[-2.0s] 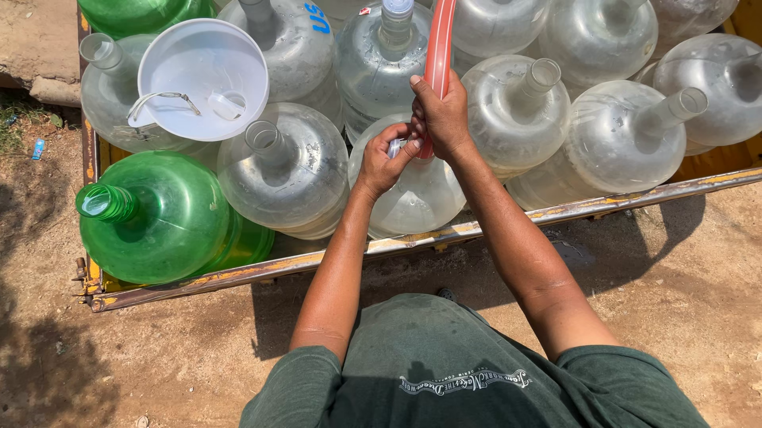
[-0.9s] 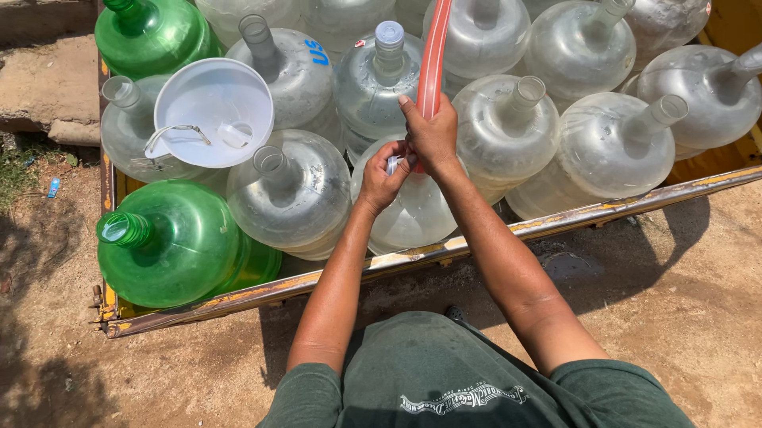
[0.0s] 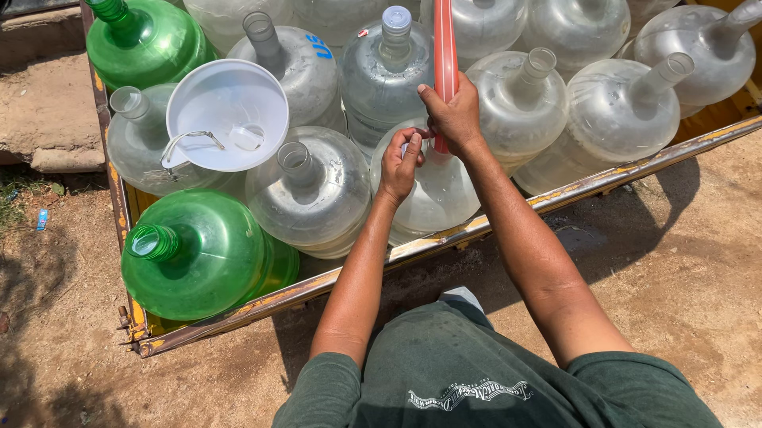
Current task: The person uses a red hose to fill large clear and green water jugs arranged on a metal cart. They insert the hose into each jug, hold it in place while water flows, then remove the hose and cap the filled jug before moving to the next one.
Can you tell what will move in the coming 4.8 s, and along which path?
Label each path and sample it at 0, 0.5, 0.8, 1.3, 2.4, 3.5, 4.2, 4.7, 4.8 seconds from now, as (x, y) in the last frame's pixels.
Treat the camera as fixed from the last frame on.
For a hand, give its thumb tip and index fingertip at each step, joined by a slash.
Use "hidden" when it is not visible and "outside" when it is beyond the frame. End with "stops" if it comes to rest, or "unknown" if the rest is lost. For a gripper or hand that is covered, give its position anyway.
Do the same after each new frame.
red striped hose: (445, 67) (444, 63) (447, 67) (446, 73) (446, 68) (453, 109) (446, 68) (446, 75) (447, 76)
right hand: (422, 88)/(435, 81) (425, 87)/(434, 84) (427, 87)/(436, 83) (425, 86)/(433, 82) (426, 86)/(434, 81) (444, 48)/(454, 60) (426, 80)/(436, 78) stops

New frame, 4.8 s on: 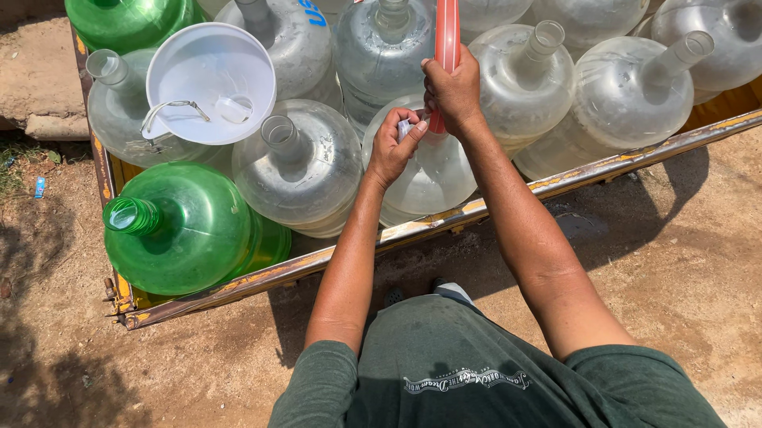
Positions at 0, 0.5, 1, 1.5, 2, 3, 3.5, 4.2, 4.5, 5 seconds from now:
red striped hose: (448, 52) (446, 55) (447, 51) (447, 51) (449, 47) (448, 49) (444, 40) (449, 22) outside (453, 21)
small white plastic jug cap: (404, 128) (402, 127) (403, 128) (404, 129) (404, 129) (404, 131) (400, 131) (421, 10) outside outside
left hand: (424, 125)/(415, 124) (423, 125)/(415, 123) (423, 125)/(416, 123) (423, 127)/(415, 124) (424, 125)/(416, 122) (424, 128)/(415, 128) (419, 128)/(413, 127) outside outside outside
right hand: (426, 61)/(436, 55) (426, 61)/(434, 53) (426, 62)/(434, 50) (427, 63)/(435, 51) (428, 61)/(437, 54) (429, 49)/(436, 58) (418, 59)/(432, 59) (424, 64)/(433, 47) (426, 71)/(432, 48) (424, 68)/(434, 75)

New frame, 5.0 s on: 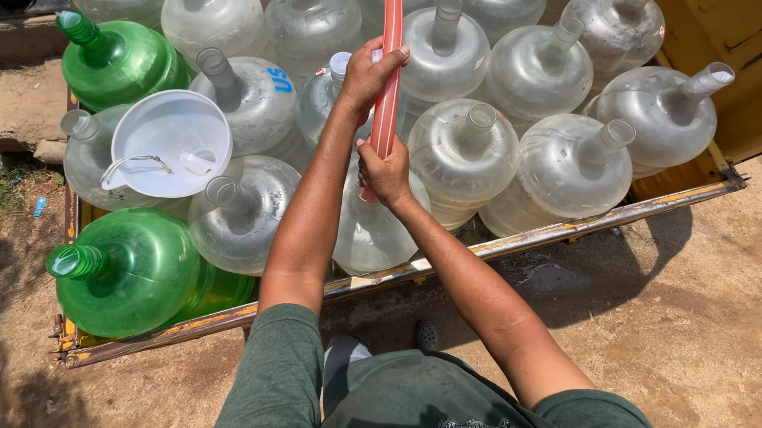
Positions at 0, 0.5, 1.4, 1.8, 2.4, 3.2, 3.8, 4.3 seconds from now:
red striped hose: (387, 101) (382, 113) (372, 117) (370, 113) (368, 107) (372, 111) (374, 110) (379, 110)
small white plastic jug cap: (376, 56) (368, 98) (343, 176) stops
left hand: (407, 51)/(402, 39) (396, 97)/(392, 79) (353, 168)/(356, 171) (354, 174)/(356, 175) stops
right hand: (359, 141)/(370, 146) (361, 146)/(367, 137) (347, 143)/(361, 143) (347, 140)/(359, 141) (348, 138)/(358, 142) (352, 139)/(363, 145) (353, 138)/(365, 144) (357, 109)/(370, 121)

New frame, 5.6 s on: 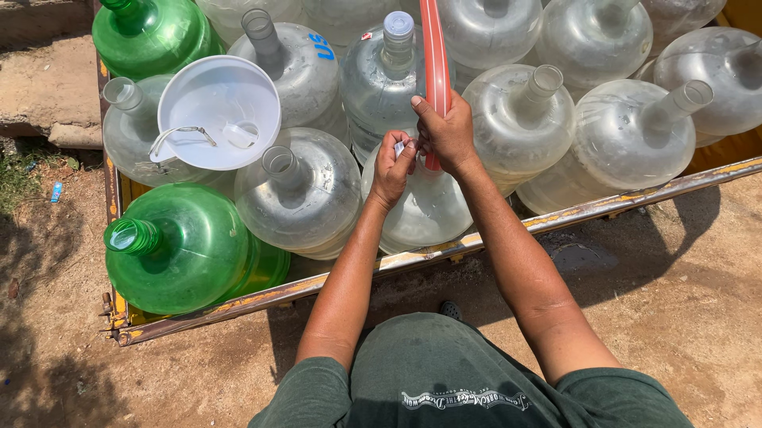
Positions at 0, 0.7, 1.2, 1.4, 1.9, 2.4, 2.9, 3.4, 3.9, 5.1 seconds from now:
red striped hose: (437, 78) (437, 81) (437, 80) (436, 80) (437, 79) (437, 75) (437, 76) (437, 76) (437, 73) (426, 62)
small white plastic jug cap: (399, 149) (399, 149) (400, 148) (399, 149) (400, 148) (399, 148) (399, 148) (400, 149) (399, 148) (405, 51)
left hand: (413, 143)/(409, 144) (413, 144)/(411, 143) (412, 145)/(410, 144) (412, 145)/(410, 144) (413, 145)/(411, 143) (412, 145)/(410, 143) (413, 144)/(411, 145) (413, 145)/(411, 145) (412, 145)/(411, 145) (414, 8)/(425, 23)

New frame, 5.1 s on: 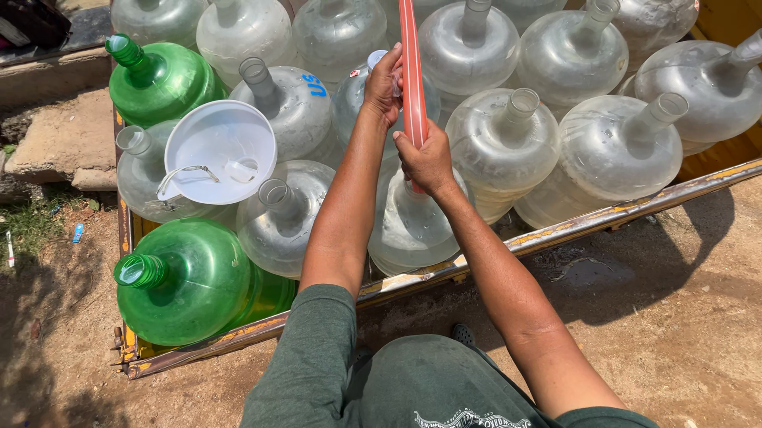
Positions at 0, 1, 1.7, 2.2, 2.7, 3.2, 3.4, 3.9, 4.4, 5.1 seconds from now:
red striped hose: (413, 95) (439, 109) (437, 119) (439, 129) (439, 125) (435, 125) (437, 122) (539, 77) (519, 69) (521, 59)
small white plastic jug cap: (395, 86) (364, 169) (356, 274) (386, 176) (384, 171) (387, 177) (387, 174) (421, 177) (421, 182) (420, 189)
left hand: (401, 48)/(412, 59) (415, 172)/(388, 157) (386, 290)/(340, 257) (405, 171)/(387, 158) (398, 164)/(394, 159) (399, 167)/(392, 164) (405, 164)/(394, 161) (438, 174)/(419, 160) (440, 178)/(422, 166) (412, 166)/(388, 144)
right hand: (398, 135)/(402, 127) (416, 116)/(426, 119) (416, 119)/(424, 122) (423, 101)/(433, 109) (422, 98)/(428, 106) (417, 98)/(425, 107) (418, 92)/(426, 102) (546, 26)/(555, 42) (503, 89)/(509, 78) (514, 76)/(516, 32)

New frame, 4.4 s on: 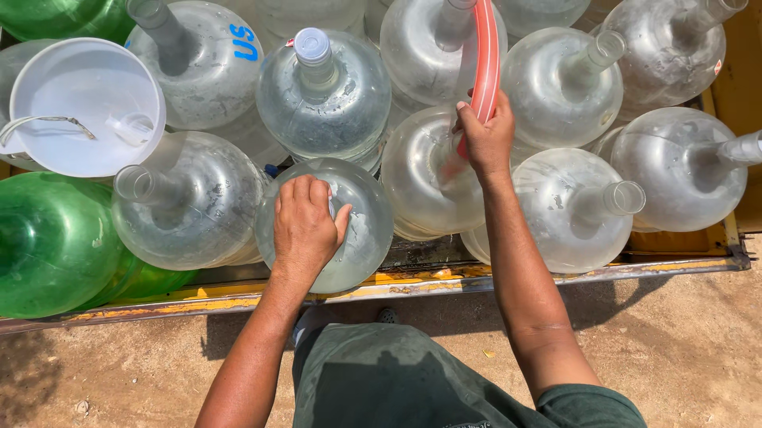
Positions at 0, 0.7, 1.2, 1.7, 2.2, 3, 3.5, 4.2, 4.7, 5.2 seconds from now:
red striped hose: (486, 83) (486, 76) (486, 76) (486, 76) (503, 51) (526, 8) (531, 1) (513, 69) (511, 49) (513, 53)
white plastic funnel: (87, 107) (87, 107) (58, 73) (188, 112) (220, 103) (252, 99) stops
left hand: (347, 209)/(326, 191) (302, 198)/(273, 163) (142, 112)/(145, 105) (213, 177)/(223, 166) (212, 167)/(224, 157) (519, 124)/(503, 123) (522, 136)/(509, 135) (516, 142)/(511, 141) (511, 143)/(499, 138) (510, 145)/(500, 141)
right hand: (461, 103)/(473, 89) (445, 121)/(458, 59) (466, 191)/(493, 153) (549, 40)/(541, 41) (492, 12)/(490, 18) (500, 27)/(504, 34) (509, 37)/(515, 45) (501, 38)/(500, 46) (481, 62)/(495, 56) (486, 66)/(497, 63)

